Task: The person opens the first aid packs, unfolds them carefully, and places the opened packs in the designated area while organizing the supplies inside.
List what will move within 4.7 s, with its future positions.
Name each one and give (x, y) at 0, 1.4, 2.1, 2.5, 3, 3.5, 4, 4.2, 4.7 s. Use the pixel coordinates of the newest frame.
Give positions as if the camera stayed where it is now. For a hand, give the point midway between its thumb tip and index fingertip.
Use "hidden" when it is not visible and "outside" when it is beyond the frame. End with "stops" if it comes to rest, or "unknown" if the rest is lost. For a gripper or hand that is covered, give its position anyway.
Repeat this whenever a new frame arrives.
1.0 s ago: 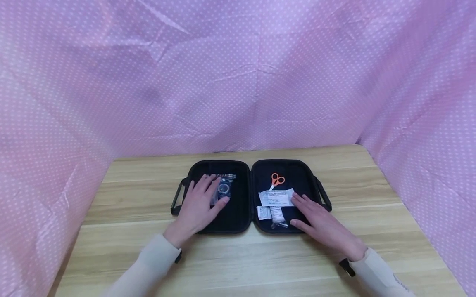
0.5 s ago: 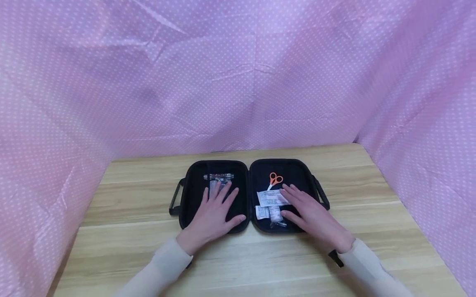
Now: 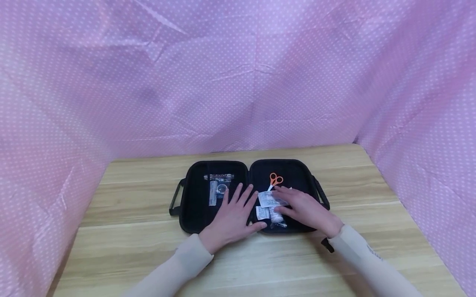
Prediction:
large teal and white dressing packet: (274, 198) (276, 195) (283, 189) (283, 188) (295, 180) (301, 179) (298, 180) (297, 180) (293, 183)
right hand: (273, 203) (284, 195) (291, 186) (292, 185) (302, 177) (308, 174) (304, 175) (302, 175) (300, 177)

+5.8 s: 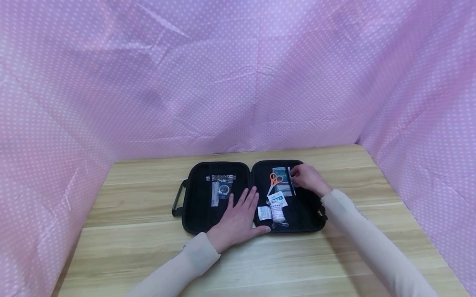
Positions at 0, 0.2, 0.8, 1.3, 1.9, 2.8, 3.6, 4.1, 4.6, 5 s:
small white and blue wipe sachet: (277, 200) (277, 200) (277, 200) (277, 200) (277, 200) (283, 193) (293, 191) (296, 192) (303, 193) (307, 192)
right hand: (291, 177) (291, 177) (290, 173) (279, 187) (278, 197) (284, 189) (296, 188) (300, 191) (306, 191) (311, 189)

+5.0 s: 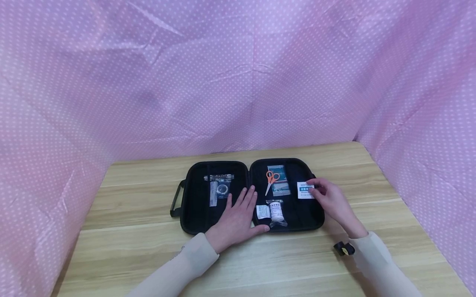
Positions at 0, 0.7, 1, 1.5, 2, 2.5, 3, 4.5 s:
small white and blue wipe sachet: (306, 191) (299, 201) (294, 201) (291, 202) (287, 202) stops
right hand: (309, 188) (300, 196) (297, 196) (296, 197) (294, 197) (293, 194) (293, 193) (258, 215)

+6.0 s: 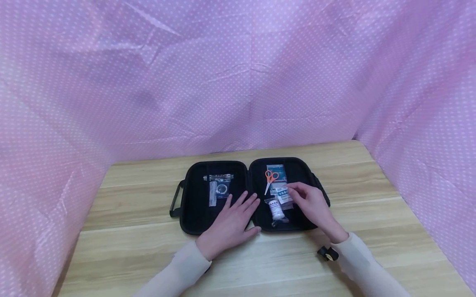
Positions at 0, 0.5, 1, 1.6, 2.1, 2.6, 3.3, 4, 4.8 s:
small white and blue wipe sachet: (284, 195) (298, 193) (303, 193) (303, 204) (302, 211) (301, 215) (295, 220) (290, 220) (289, 221)
right hand: (287, 190) (300, 188) (305, 187) (304, 198) (302, 205) (303, 209) (300, 214) (298, 211) (295, 196)

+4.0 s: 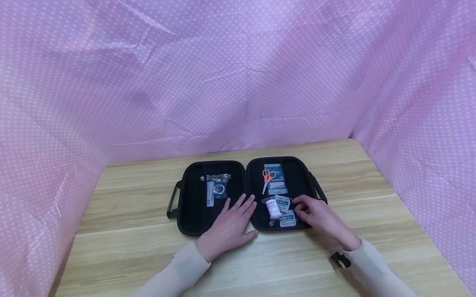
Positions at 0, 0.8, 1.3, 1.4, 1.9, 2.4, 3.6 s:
wrapped white bandage roll: (273, 210) (273, 210) (273, 210) (273, 210) (273, 210) (274, 206) (299, 192)
right hand: (295, 209) (292, 195) (281, 189) (278, 192) (269, 207) (269, 208) (300, 185)

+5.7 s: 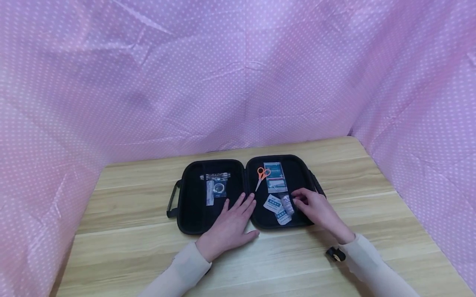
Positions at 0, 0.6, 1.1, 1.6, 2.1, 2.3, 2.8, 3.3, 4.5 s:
small orange-handled scissors: (262, 177) (262, 177) (262, 177) (262, 177) (262, 177) (262, 177) (267, 174) (265, 176) (226, 182)
right hand: (293, 199) (289, 198) (296, 198) (291, 197) (281, 200) stops

